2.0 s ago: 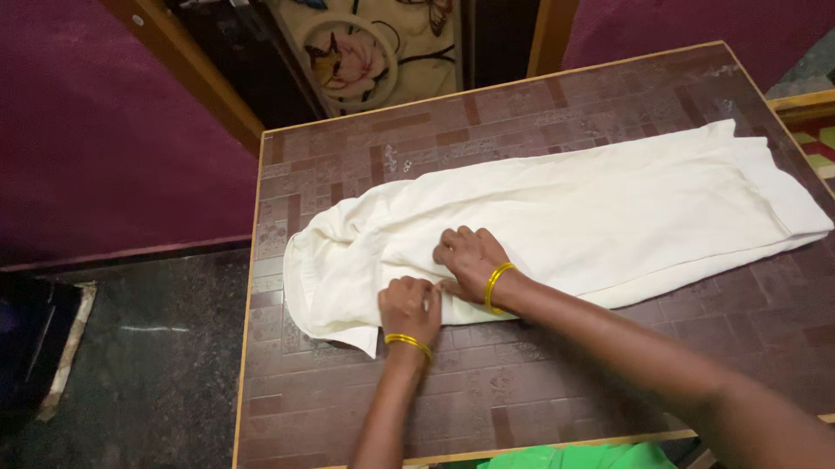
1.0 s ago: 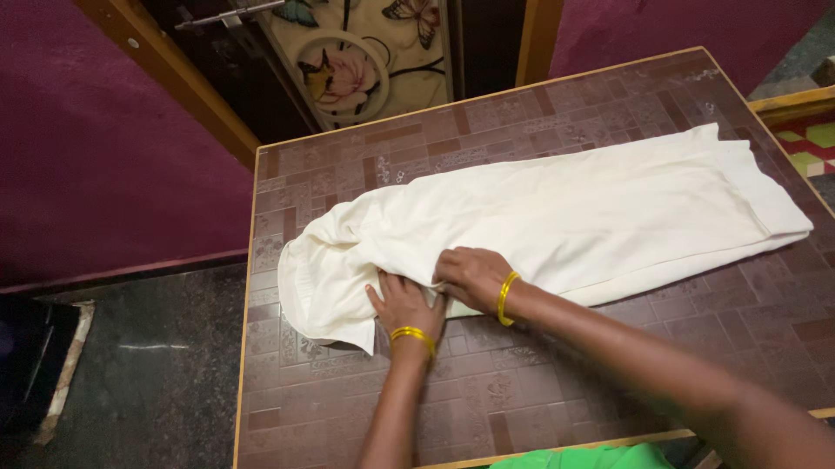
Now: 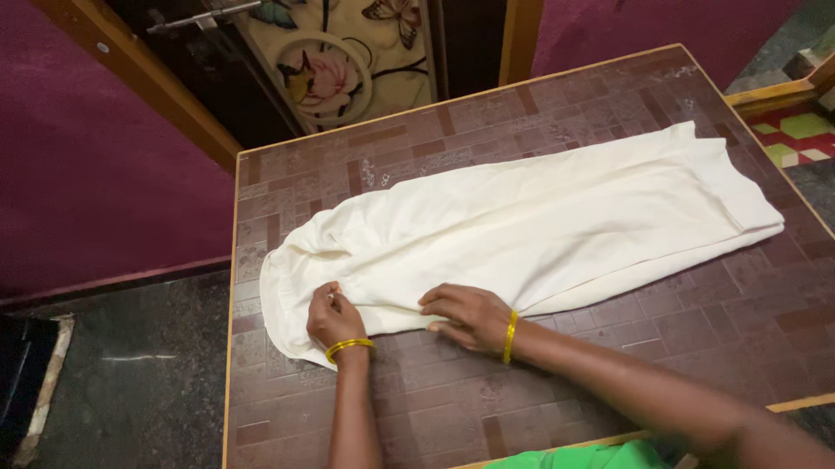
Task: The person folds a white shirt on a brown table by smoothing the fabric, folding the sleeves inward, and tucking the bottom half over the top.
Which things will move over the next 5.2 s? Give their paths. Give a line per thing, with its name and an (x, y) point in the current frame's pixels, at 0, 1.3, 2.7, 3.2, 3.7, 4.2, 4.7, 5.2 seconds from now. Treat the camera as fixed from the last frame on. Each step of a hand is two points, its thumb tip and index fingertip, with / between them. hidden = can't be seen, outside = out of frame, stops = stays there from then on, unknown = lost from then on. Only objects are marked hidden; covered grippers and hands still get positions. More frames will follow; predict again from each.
white shirt: (515, 234) (509, 243) (524, 243) (530, 244) (530, 246) (527, 246) (536, 253) (529, 251)
left hand: (335, 294)/(333, 285) (349, 286)/(335, 281) (583, 302)/(581, 296) (596, 310)/(598, 295) (608, 309)/(607, 306) (614, 316)/(607, 299) (637, 311)/(630, 289) (575, 279)/(523, 238)
right hand: (433, 327)/(428, 312) (565, 311)/(563, 299) (672, 267)/(666, 259) (722, 259)/(715, 249) (764, 260)/(764, 250) (769, 256)/(763, 232) (760, 240)/(757, 209) (613, 265)/(623, 219)

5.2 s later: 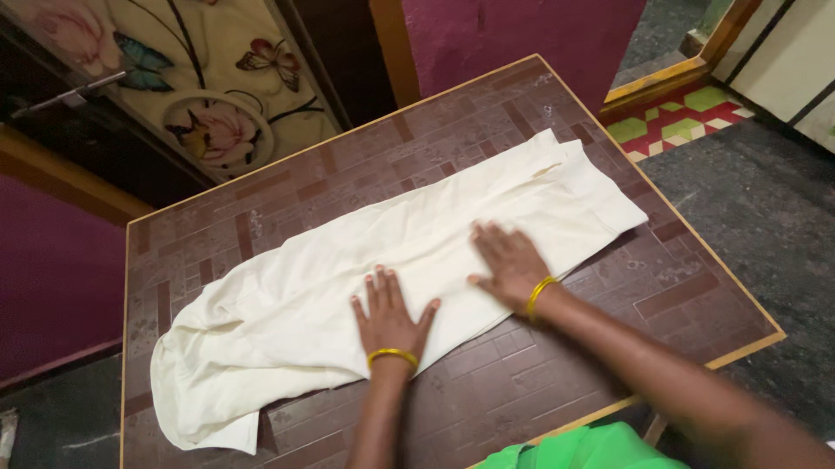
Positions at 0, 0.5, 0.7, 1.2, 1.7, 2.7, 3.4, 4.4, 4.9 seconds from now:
left hand: (437, 300)/(388, 268) (315, 312)/(269, 298) (302, 311)/(258, 298) (330, 290)/(311, 271) (364, 297)/(356, 280) (368, 308)/(358, 283) (371, 327)/(367, 321) (372, 323)/(371, 312) (389, 353)/(385, 349)
right hand: (473, 278)/(478, 232) (527, 227)/(546, 188) (527, 210)/(529, 176) (528, 202)/(523, 199) (535, 216)/(527, 210) (546, 230)/(540, 212) (513, 228)/(486, 222) (501, 251)/(495, 220) (451, 271)/(436, 260)

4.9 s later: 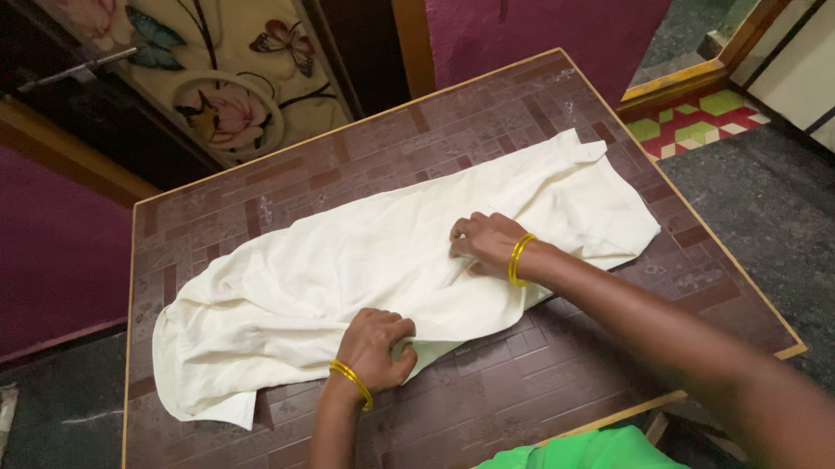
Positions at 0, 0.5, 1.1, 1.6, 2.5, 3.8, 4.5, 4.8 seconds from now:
white shirt: (408, 268) (406, 273) (393, 271) (395, 277) (382, 273) (405, 270) (401, 260) (402, 267)
left hand: (407, 347)/(404, 344) (409, 352)/(407, 345) (398, 364)/(397, 358) (409, 406)/(413, 393) (372, 318)/(373, 310) (337, 320)/(331, 294) (348, 311)/(309, 288) (348, 309)/(315, 283)
right hand: (473, 267)/(458, 255) (450, 252)/(428, 227) (385, 264)/(383, 255) (411, 262)/(384, 245) (380, 224)/(368, 207) (499, 259)/(465, 224) (573, 194)/(579, 179) (586, 220)/(593, 197)

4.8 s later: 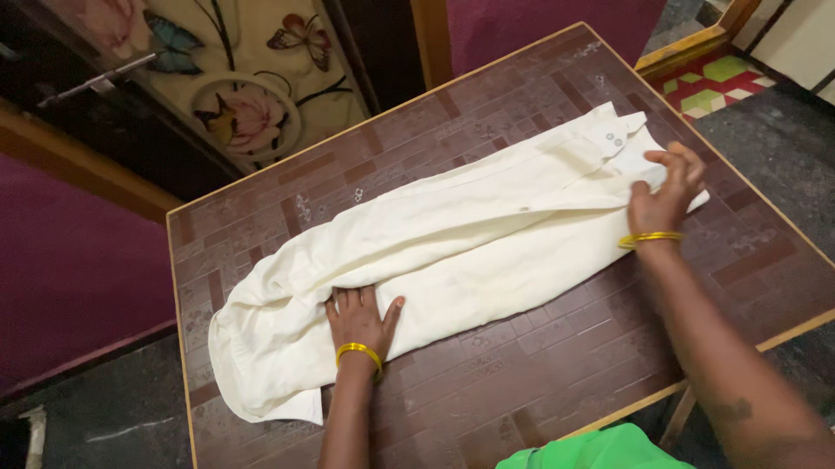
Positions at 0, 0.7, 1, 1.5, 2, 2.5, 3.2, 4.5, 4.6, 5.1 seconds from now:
left hand: (403, 300)/(364, 276) (415, 315)/(385, 284) (408, 311)/(390, 291) (342, 319)/(322, 297) (291, 310)/(282, 305) (308, 359)/(299, 348) (288, 368)/(283, 357) (374, 316)/(342, 284) (373, 316)/(339, 286) (331, 318)/(315, 317)
right hand: (639, 188)/(646, 163) (384, 279)/(373, 270) (414, 322)/(412, 318) (398, 292)/(394, 285) (383, 301)/(372, 296) (375, 320)/(370, 304) (444, 296)/(437, 292) (633, 189)/(673, 164) (633, 185)/(667, 167) (654, 179)/(669, 183)

